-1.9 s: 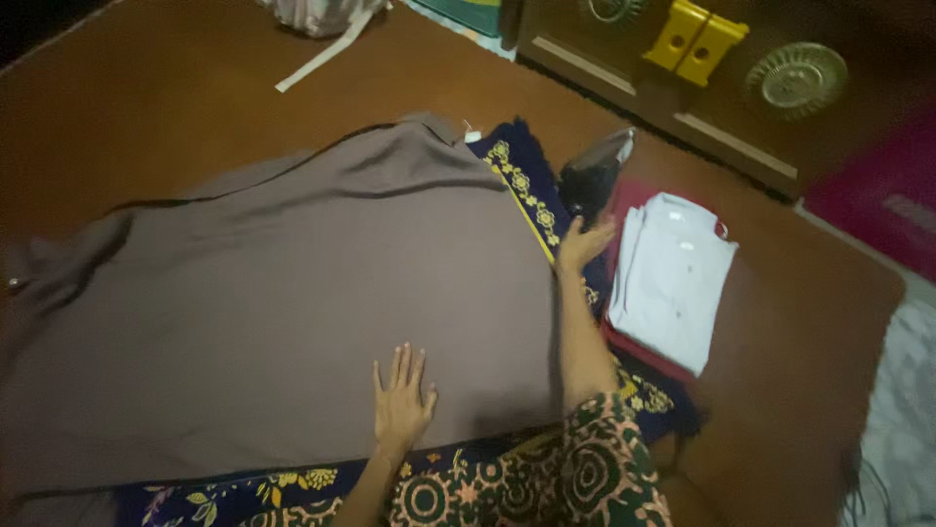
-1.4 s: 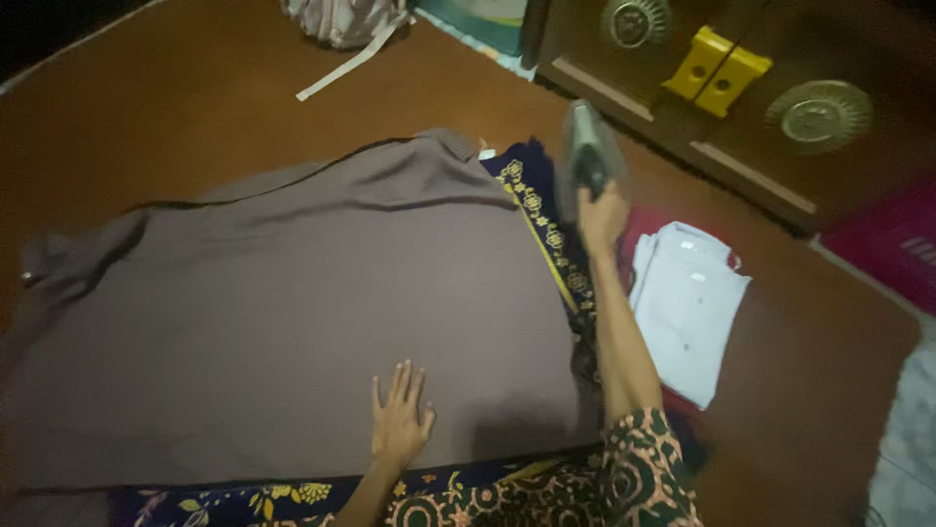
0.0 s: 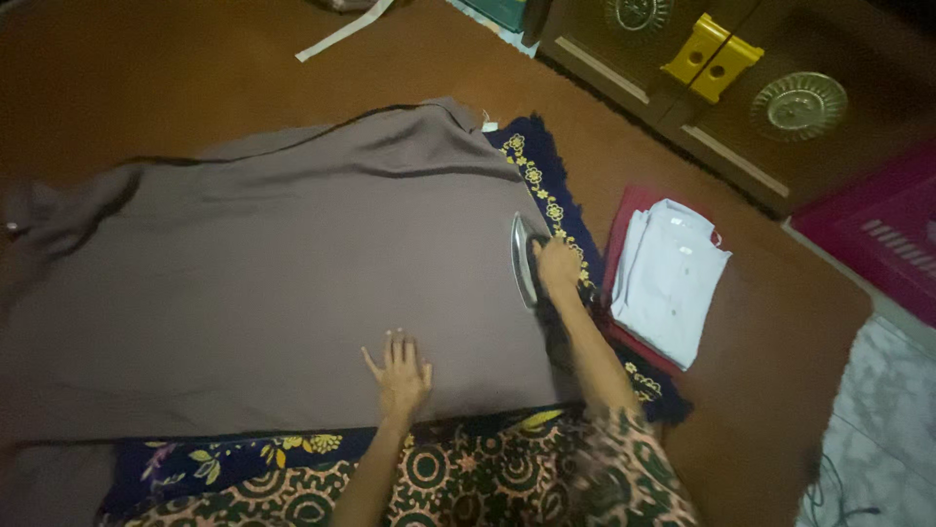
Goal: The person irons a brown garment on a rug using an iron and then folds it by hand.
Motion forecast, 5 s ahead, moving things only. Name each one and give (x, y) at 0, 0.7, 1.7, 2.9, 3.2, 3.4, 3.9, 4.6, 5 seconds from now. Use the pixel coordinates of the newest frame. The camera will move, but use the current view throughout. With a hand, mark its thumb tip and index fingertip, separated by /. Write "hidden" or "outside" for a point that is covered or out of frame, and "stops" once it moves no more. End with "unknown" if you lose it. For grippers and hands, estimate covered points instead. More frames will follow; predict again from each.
black and silver clothes iron: (532, 266) (555, 309) (510, 374) (510, 380) (438, 385) (493, 370) (474, 370) (574, 343) (576, 312)
left hand: (425, 364)/(410, 339) (417, 382)/(408, 350) (400, 387)/(383, 356) (343, 407)/(320, 382) (338, 408)/(315, 382) stops
right hand: (532, 240)/(561, 239) (553, 287)/(577, 295) (512, 378)/(530, 353) (508, 384)/(530, 357) (436, 396)/(457, 363) (493, 377)/(525, 358) (470, 375)/(497, 353) (574, 325)/(604, 331) (576, 290)/(602, 296)

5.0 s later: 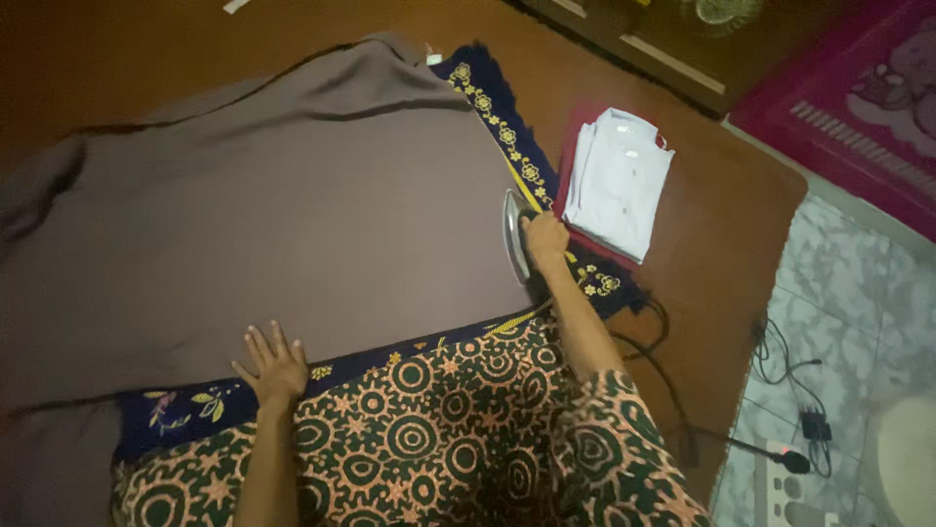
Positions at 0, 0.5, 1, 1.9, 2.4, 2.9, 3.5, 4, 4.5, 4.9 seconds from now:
black and silver clothes iron: (524, 240) (519, 230) (528, 247) (381, 258) (475, 209) (450, 222) (473, 240) (465, 197) (405, 206) (355, 275)
left hand: (296, 344)/(271, 324) (294, 341)/(271, 321) (294, 342)/(269, 322) (299, 343)/(272, 325) (293, 347)/(269, 330) (289, 347)/(265, 330) (296, 334)/(268, 315) (329, 317)/(303, 290) (331, 319)/(305, 295) (323, 323)/(294, 301)
right hand: (520, 218)/(546, 222) (516, 207)/(538, 212) (528, 226)/(551, 232) (374, 239)/(397, 241) (470, 179)/(484, 190) (453, 204)/(475, 206) (473, 219)/(493, 222) (462, 174)/(482, 183) (398, 183)/(421, 189) (349, 261)/(372, 253)

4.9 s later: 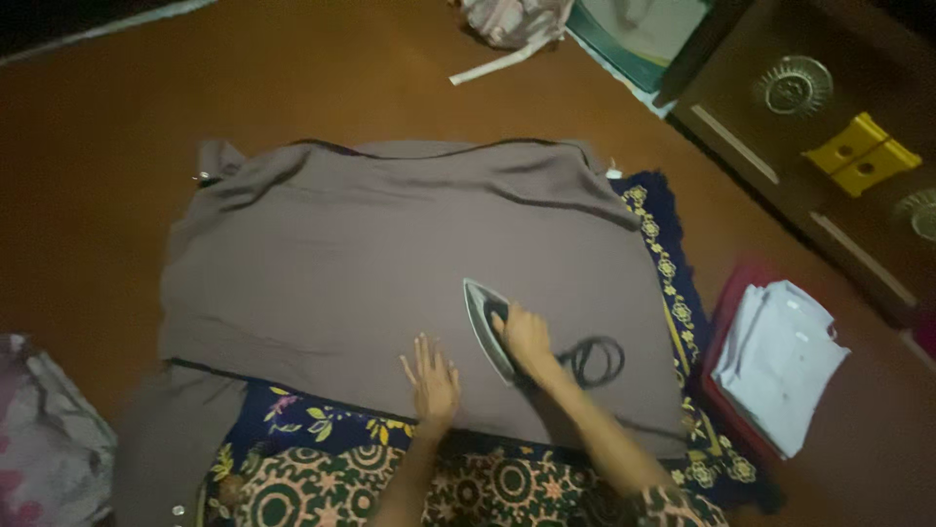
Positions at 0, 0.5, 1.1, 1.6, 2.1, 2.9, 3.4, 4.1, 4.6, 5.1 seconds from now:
black and silver clothes iron: (493, 329) (454, 297) (389, 273) (356, 271) (326, 311) (263, 314) (248, 340) (232, 346) (282, 357) (237, 361)
left hand: (452, 364)/(435, 335) (364, 357)/(355, 343) (347, 355)/(336, 355) (345, 357)/(339, 361) (347, 361)/(342, 367) (138, 372)/(127, 390) (163, 383)/(159, 400) (169, 390)/(156, 401) (162, 390)/(152, 404) (160, 392)/(144, 406)
right hand: (493, 316)/(514, 315) (455, 281)/(471, 287) (383, 255)/(409, 257) (349, 253)/(376, 253) (324, 298)/(346, 285) (254, 301)/(277, 279) (244, 331)/(268, 305) (224, 338)/(246, 314) (278, 346)/(289, 317) (226, 351)/(255, 328)

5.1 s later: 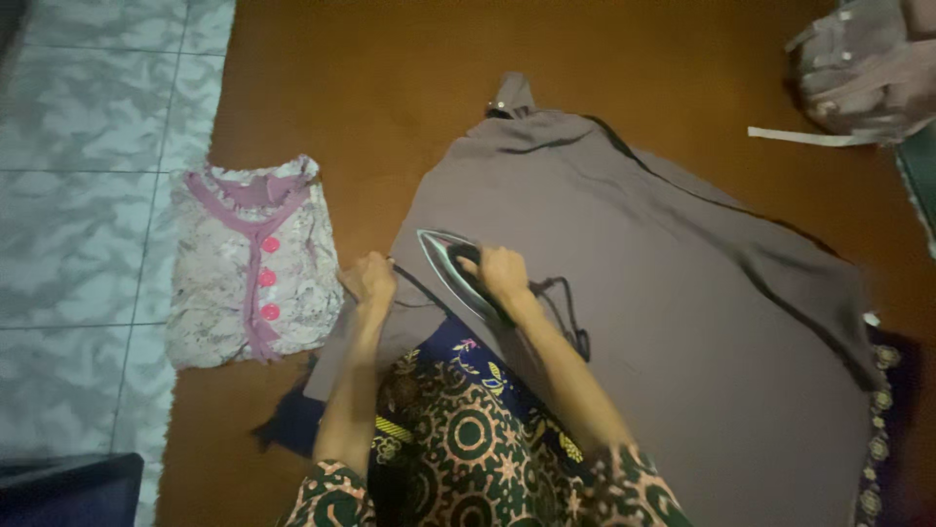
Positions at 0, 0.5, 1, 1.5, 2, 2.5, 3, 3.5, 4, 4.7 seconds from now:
black and silver clothes iron: (458, 272) (478, 301) (438, 280) (463, 290) (474, 247) (461, 241) (455, 246) (477, 261) (490, 232) (513, 260)
left hand: (392, 261)/(377, 265) (385, 263)/(375, 263) (376, 259)/(373, 254) (382, 274)/(378, 272) (430, 282)/(408, 253) (431, 287)/(404, 256) (436, 291)/(403, 255) stops
right hand: (457, 261)/(481, 254) (483, 297)/(500, 280) (438, 275)/(458, 260) (462, 277)/(486, 271) (476, 238)/(501, 234) (461, 235)/(485, 227) (453, 240)/(477, 229) (478, 252)/(503, 245) (490, 221)/(514, 218) (516, 249)/(539, 251)

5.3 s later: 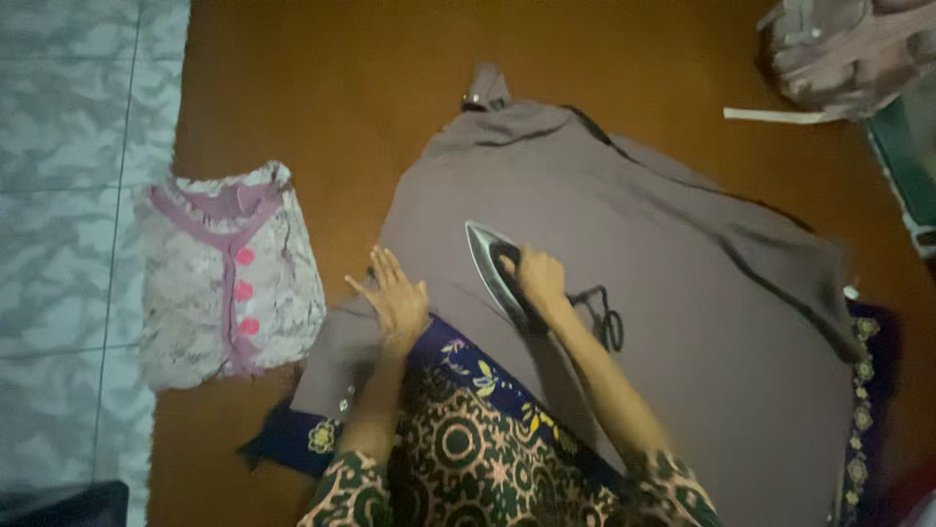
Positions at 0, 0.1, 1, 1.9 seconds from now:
black and silver clothes iron: (499, 271) (505, 287) (525, 288) (547, 312)
left hand: (423, 283)/(386, 252) (424, 280)/(389, 250) (461, 319)/(465, 308) (461, 303)/(456, 302)
right hand: (505, 256)/(528, 252) (512, 276)/(535, 270) (531, 285)/(550, 276) (548, 306)/(566, 297)

